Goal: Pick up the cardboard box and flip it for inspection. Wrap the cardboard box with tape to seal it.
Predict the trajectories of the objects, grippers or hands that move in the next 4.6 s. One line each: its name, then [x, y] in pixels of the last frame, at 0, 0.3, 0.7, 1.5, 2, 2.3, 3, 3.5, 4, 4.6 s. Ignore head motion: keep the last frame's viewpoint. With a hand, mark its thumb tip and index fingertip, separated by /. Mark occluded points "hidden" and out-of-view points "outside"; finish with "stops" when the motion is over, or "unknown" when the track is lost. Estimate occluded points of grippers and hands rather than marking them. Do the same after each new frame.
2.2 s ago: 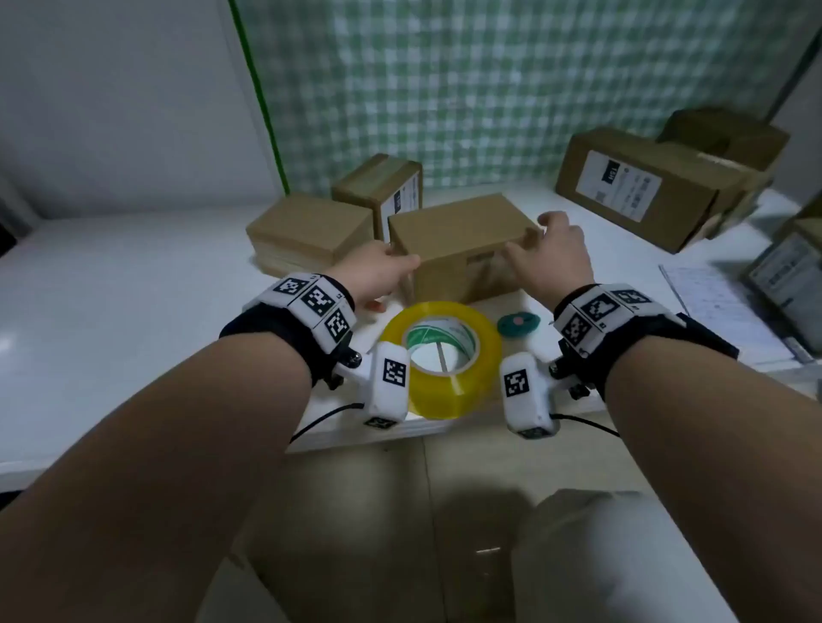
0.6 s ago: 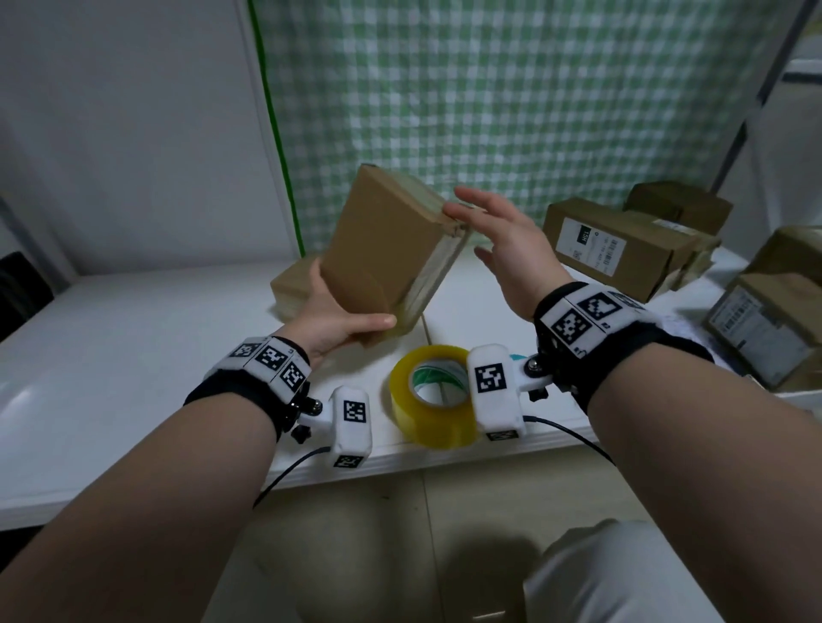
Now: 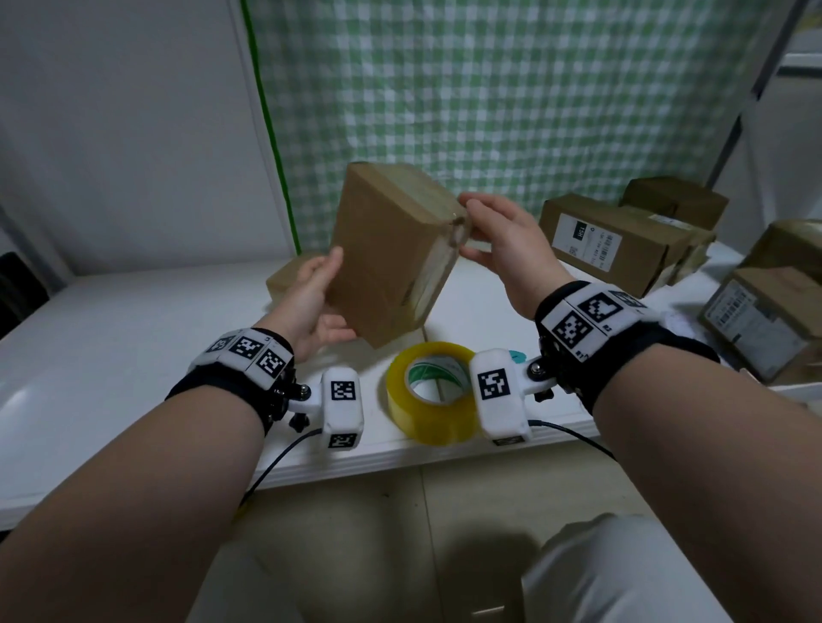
plain brown cardboard box: [397, 251] [398, 258] [416, 264] [440, 262] [435, 250] [435, 246] [372, 281] [323, 318] [312, 349] [335, 372]
yellow packing tape roll: [434, 390] [434, 390] [434, 390] [434, 390] [434, 390] [434, 390] [434, 390] [431, 391] [432, 391] [467, 333]
left hand: [352, 249]/[341, 258] [328, 240]/[330, 242] [345, 221]/[348, 218] [390, 193]/[400, 225] [368, 241]/[365, 233] [365, 264]/[363, 252] [358, 246]/[318, 240] [294, 282]/[259, 282] [279, 304]/[271, 314] [292, 338]/[290, 357]
right hand: [467, 207]/[457, 198] [467, 217]/[449, 247] [492, 230]/[461, 252] [518, 283]/[507, 278] [503, 268]/[502, 259] [498, 273]/[503, 251] [444, 294]/[455, 278] [422, 424]/[426, 399] [425, 428]/[429, 404] [483, 280]/[478, 308]

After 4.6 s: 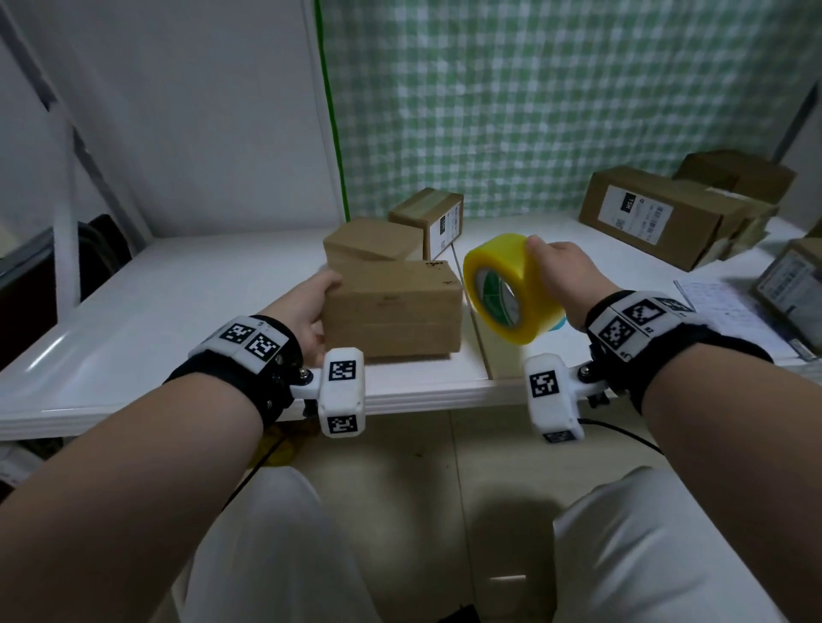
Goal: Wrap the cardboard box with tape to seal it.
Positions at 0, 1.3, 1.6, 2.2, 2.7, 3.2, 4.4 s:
plain brown cardboard box: [392, 308] [458, 317] stops
yellow packing tape roll: [511, 288] [491, 222] [493, 233] [489, 248] [483, 246] [474, 243] [495, 234]
left hand: [352, 283]/[349, 300] [479, 202]/[465, 162] [483, 247]/[495, 190] [486, 266]/[482, 194] [481, 258]/[477, 191] [442, 213]/[461, 192] [459, 215]/[465, 203]
right hand: [531, 234]/[523, 264] [505, 225]/[501, 226] [497, 189]/[480, 221] [463, 214]/[456, 226] [481, 236]/[463, 234] [458, 242]/[457, 233] [463, 241]/[496, 238]

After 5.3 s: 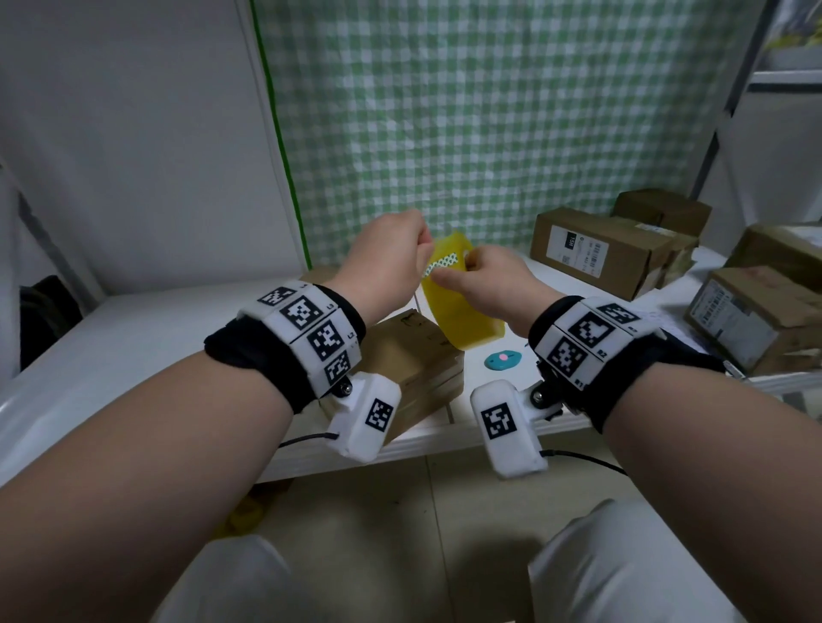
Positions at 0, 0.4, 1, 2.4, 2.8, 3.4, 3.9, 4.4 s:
yellow packing tape roll: [460, 292] [480, 317] [509, 332] [515, 393] [526, 368] [517, 341] [510, 340] [510, 336]
left hand: [427, 236]/[425, 242] [437, 216]/[444, 234] [438, 262]/[435, 252] [416, 312]/[423, 284] [428, 305]/[422, 300] [425, 298]/[424, 293] [430, 288]/[435, 302] [424, 304]/[414, 310]
right hand: [430, 265]/[457, 289] [458, 260]/[474, 282] [470, 281]/[493, 286] [481, 336]/[497, 338] [489, 328]/[518, 353] [490, 312]/[512, 323] [480, 314]/[503, 317] [479, 308]/[503, 314]

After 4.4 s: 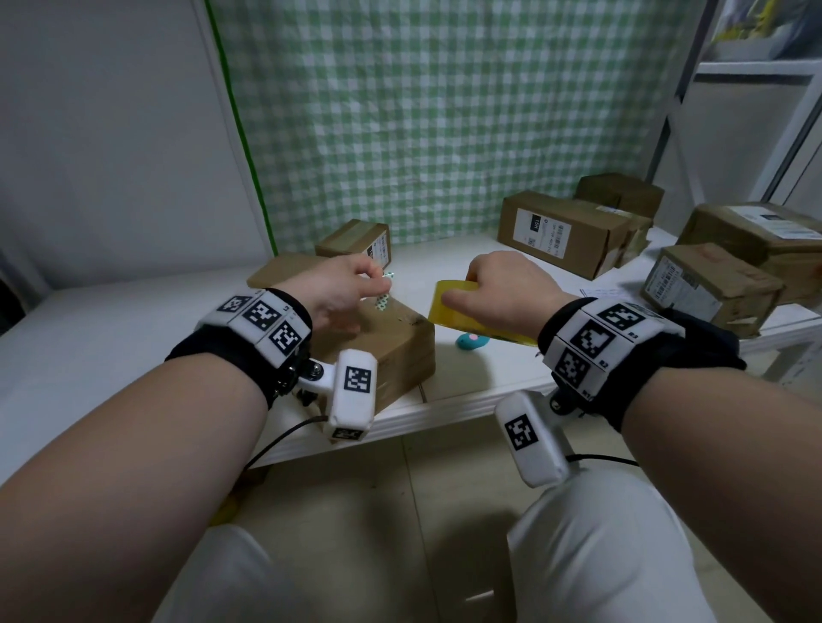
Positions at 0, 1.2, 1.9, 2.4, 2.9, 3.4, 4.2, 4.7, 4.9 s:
plain brown cardboard box: [384, 349] [387, 334] [378, 330] stops
yellow packing tape roll: [478, 312] [481, 289] [454, 285] [456, 287] [480, 310] [463, 320] [465, 324] [457, 333] [457, 333]
left hand: [393, 284]/[383, 290] [373, 351]/[408, 322] [395, 275]/[403, 274] [397, 273]/[403, 276] [349, 273]/[352, 284] [328, 303]/[332, 310] [308, 310]/[307, 311] [303, 324]/[300, 329] [302, 325]/[300, 330]
right hand: [446, 286]/[470, 292] [478, 237]/[495, 253] [452, 235]/[464, 264] [447, 237]/[459, 260] [424, 268]/[460, 282] [419, 278]/[446, 286] [422, 287]/[454, 296] [411, 301]/[442, 306] [410, 301]/[440, 305]

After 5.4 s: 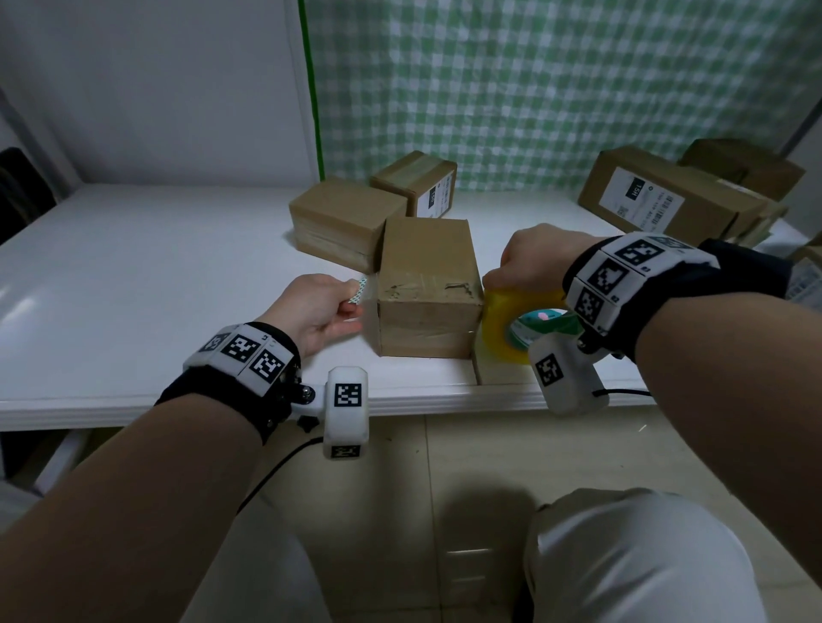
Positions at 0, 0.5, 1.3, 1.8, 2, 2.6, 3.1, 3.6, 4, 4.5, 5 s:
plain brown cardboard box: [429, 286] [429, 286] [417, 294] [411, 298] [412, 297] [413, 297] [414, 296] [436, 308] [412, 304] [392, 293] [408, 280]
yellow packing tape roll: [532, 322] [529, 324] [520, 344] [536, 331] [539, 303] [542, 321] [533, 333] [558, 347] [513, 295] [413, 235] [383, 205]
left hand: [358, 286]/[354, 292] [372, 294]/[379, 306] [436, 345]/[420, 255] [419, 351]/[447, 261] [403, 348]/[436, 262] [395, 347]/[427, 257] [394, 346]/[430, 260] [451, 306]/[459, 272] [393, 269]/[401, 261] [394, 352]/[359, 253] [402, 312]/[345, 248]
right hand: [481, 275]/[511, 284] [480, 276]/[513, 289] [465, 296]/[500, 305] [479, 269]/[513, 284] [481, 237]/[514, 253] [484, 267]/[522, 282] [478, 282]/[512, 293] [491, 288]/[534, 308] [464, 235]/[474, 235] [384, 225]/[359, 165] [350, 168]/[362, 111]

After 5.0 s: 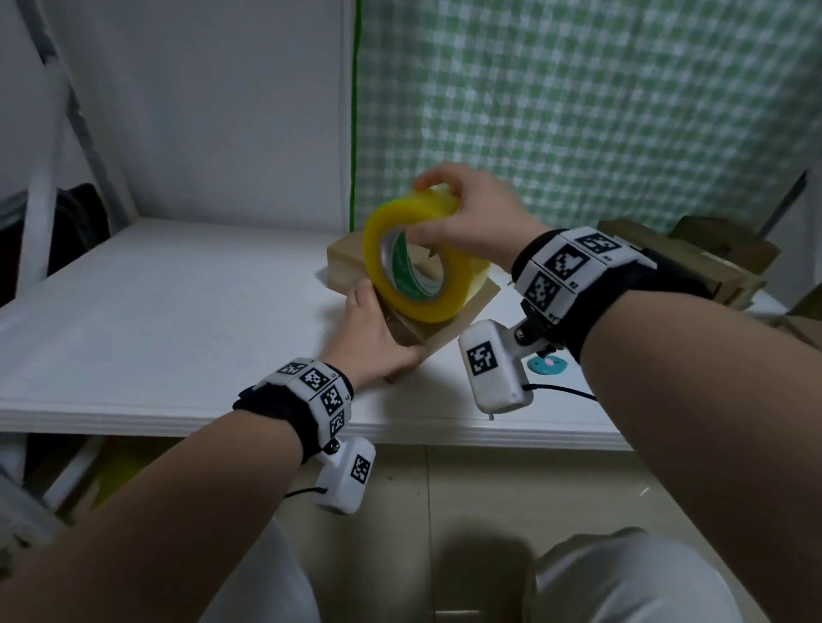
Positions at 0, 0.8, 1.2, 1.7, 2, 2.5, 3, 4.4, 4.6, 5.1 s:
plain brown cardboard box: [430, 321] [412, 334] [418, 316] [422, 312] [421, 345] [437, 345] [438, 349] [449, 328] [448, 326] [422, 343]
yellow packing tape roll: [425, 257] [477, 305] [486, 337] [480, 352] [481, 300] [419, 269] [404, 274] [503, 411] [501, 402] [463, 270]
left hand: [428, 348]/[381, 289] [416, 340]/[388, 268] [417, 343]/[395, 280] [417, 347]/[393, 279] [420, 322]/[398, 295] [390, 321]/[392, 315] [430, 375]/[371, 291] [430, 373]/[397, 299] [435, 369]/[401, 298] [405, 310]/[399, 334]
right hand: [403, 228]/[414, 185] [464, 296]/[451, 234] [480, 331]/[460, 266] [476, 350]/[461, 287] [466, 272]/[484, 213] [422, 259]/[425, 204] [405, 280]/[412, 206] [479, 392]/[469, 335] [473, 385]/[462, 329] [449, 247]/[476, 189]

